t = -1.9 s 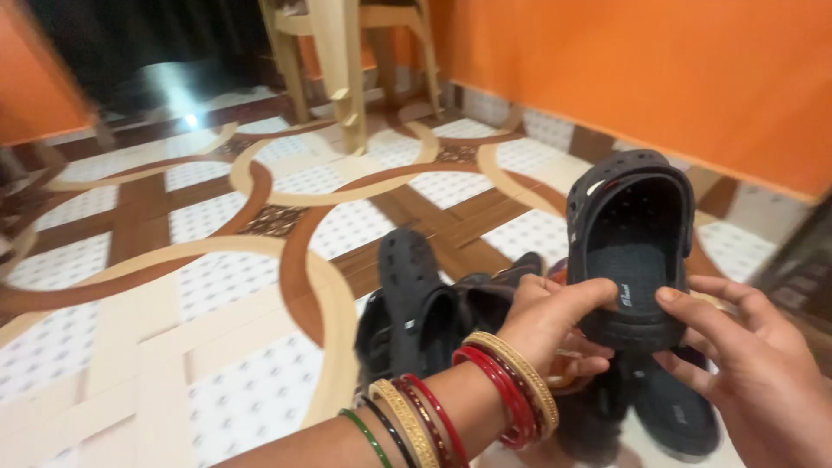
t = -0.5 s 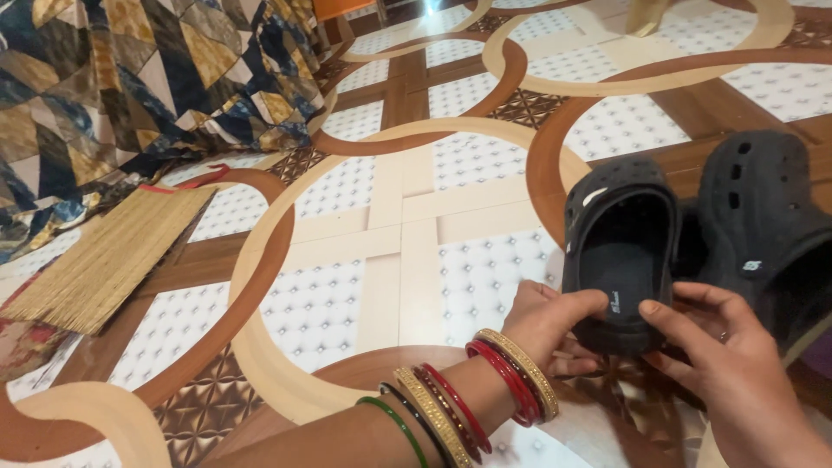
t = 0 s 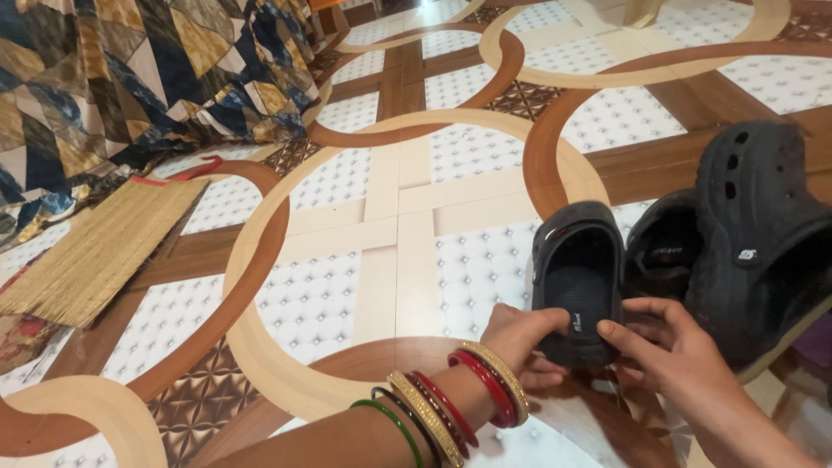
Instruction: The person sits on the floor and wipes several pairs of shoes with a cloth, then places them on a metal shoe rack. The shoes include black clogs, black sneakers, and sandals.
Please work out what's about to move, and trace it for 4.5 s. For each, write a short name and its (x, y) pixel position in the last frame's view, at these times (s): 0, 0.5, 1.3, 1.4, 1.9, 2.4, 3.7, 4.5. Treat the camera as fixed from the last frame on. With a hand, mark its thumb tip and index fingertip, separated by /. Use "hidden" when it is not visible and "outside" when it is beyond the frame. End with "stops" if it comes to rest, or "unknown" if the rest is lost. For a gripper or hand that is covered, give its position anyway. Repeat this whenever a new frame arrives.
small black clog with charm: (578, 282) (619, 295) (392, 355) (392, 355) (392, 355) (392, 355) hidden hidden
left hand: (569, 316)/(565, 337) (625, 333)/(607, 349) (541, 272)/(493, 262) (526, 267)/(482, 255) (592, 244)/(553, 231) (669, 231)/(623, 203) outside outside
right hand: (602, 320)/(632, 315) (651, 339)/(665, 326) (556, 266)/(548, 267) (533, 262)/(519, 259) (610, 238)/(591, 232) (696, 218)/(667, 215) outside outside

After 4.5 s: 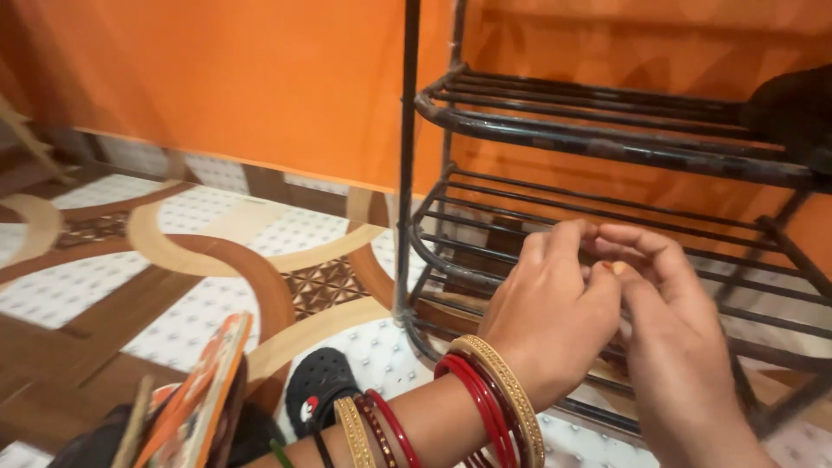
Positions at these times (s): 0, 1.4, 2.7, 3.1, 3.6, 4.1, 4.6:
brown slip-on shoe: (793, 120) (793, 120) outside outside outside outside outside
left hand: (608, 263)/(579, 226) outside outside/(816, 55) outside/(822, 60) outside/(820, 60) outside/(781, 77) outside
right hand: (626, 267)/(604, 240) outside outside outside outside outside outside

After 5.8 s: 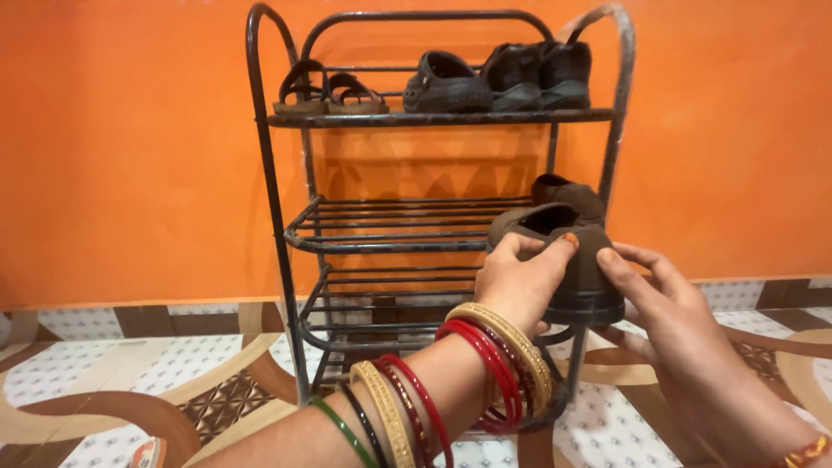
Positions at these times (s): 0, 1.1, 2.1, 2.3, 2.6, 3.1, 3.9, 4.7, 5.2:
brown slip-on shoe: (567, 260) outside outside outside outside outside outside outside outside
left hand: (574, 238)/(549, 256) outside/(787, 303) outside outside outside outside outside outside outside
right hand: (612, 252)/(605, 262) outside outside outside outside outside outside outside outside

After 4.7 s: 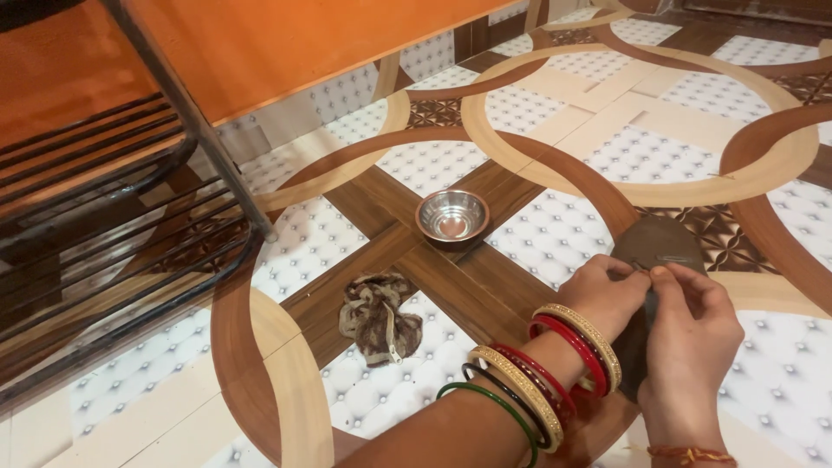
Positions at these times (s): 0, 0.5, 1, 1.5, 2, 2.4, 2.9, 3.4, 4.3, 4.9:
brown slip-on shoe: (647, 302) (647, 304) (671, 335) (671, 335) (671, 335) (671, 335) hidden hidden hidden hidden
left hand: (648, 276)/(627, 273) (640, 274)/(618, 267) (611, 270)/(586, 252) (555, 258)/(531, 229) (437, 339)/(445, 271) (386, 317)/(405, 251) (269, 267)/(291, 206) (90, 2)/outside outside outside
right hand: (662, 272)/(667, 271) (653, 268)/(661, 261) (623, 260)/(631, 244) (563, 252)/(558, 229) (394, 283)/(416, 269) (339, 275)/(378, 272) (274, 161)/(321, 164) outside outside outside

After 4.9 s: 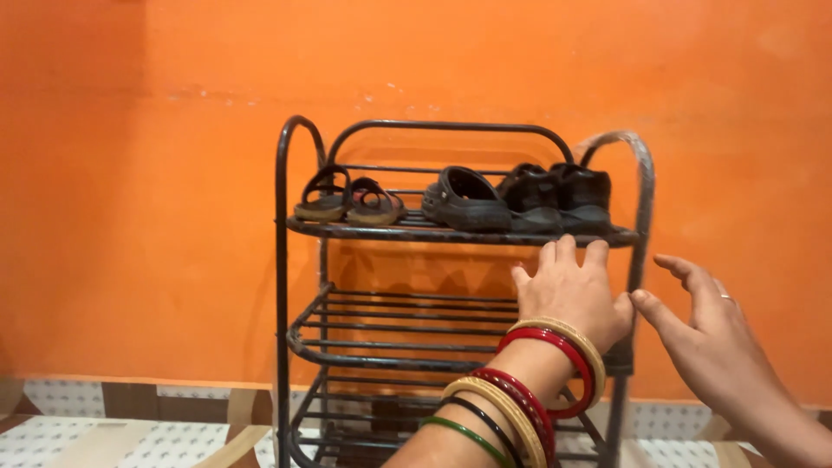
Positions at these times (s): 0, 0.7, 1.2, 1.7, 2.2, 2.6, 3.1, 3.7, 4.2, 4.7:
large black clog: (465, 203) (465, 203) (465, 203) (465, 203) (465, 203) (464, 214) (468, 214) (498, 219) (488, 220) (492, 232)
left hand: (628, 301)/(596, 250) (556, 287)/(530, 232) (538, 277)/(514, 223) (508, 265)/(486, 221) (484, 270)/(473, 227) (486, 273)/(474, 230) (470, 261)/(455, 222) (505, 254)/(483, 222) (495, 242)/(472, 235) (492, 273)/(466, 262)
right hand: (639, 293)/(669, 262) (558, 262)/(586, 219) (539, 252)/(565, 215) (514, 244)/(538, 192) (490, 251)/(502, 208) (489, 247)/(501, 214) (487, 249)/(500, 210) (516, 258)/(534, 200) (513, 253)/(528, 222) (533, 273)/(543, 265)

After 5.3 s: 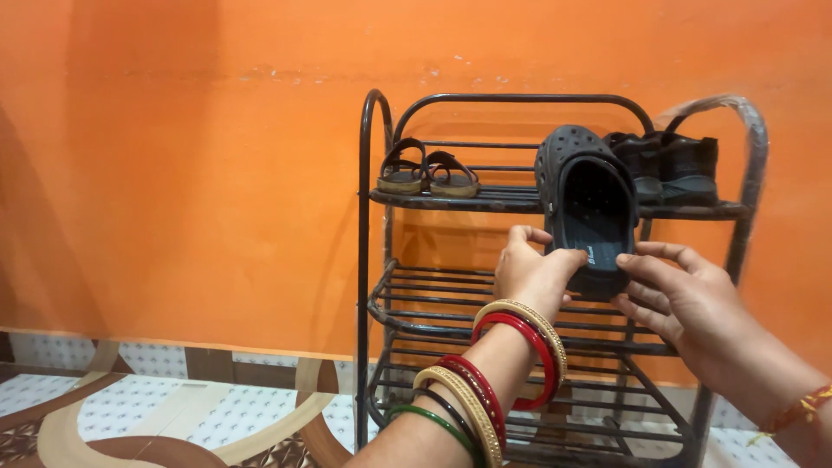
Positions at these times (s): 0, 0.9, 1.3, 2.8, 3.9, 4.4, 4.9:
large black clog: (588, 211) outside outside outside outside hidden hidden
left hand: (585, 254)/(548, 243) outside/(748, 306) outside outside outside unknown
right hand: (634, 258)/(635, 248) outside outside outside unknown

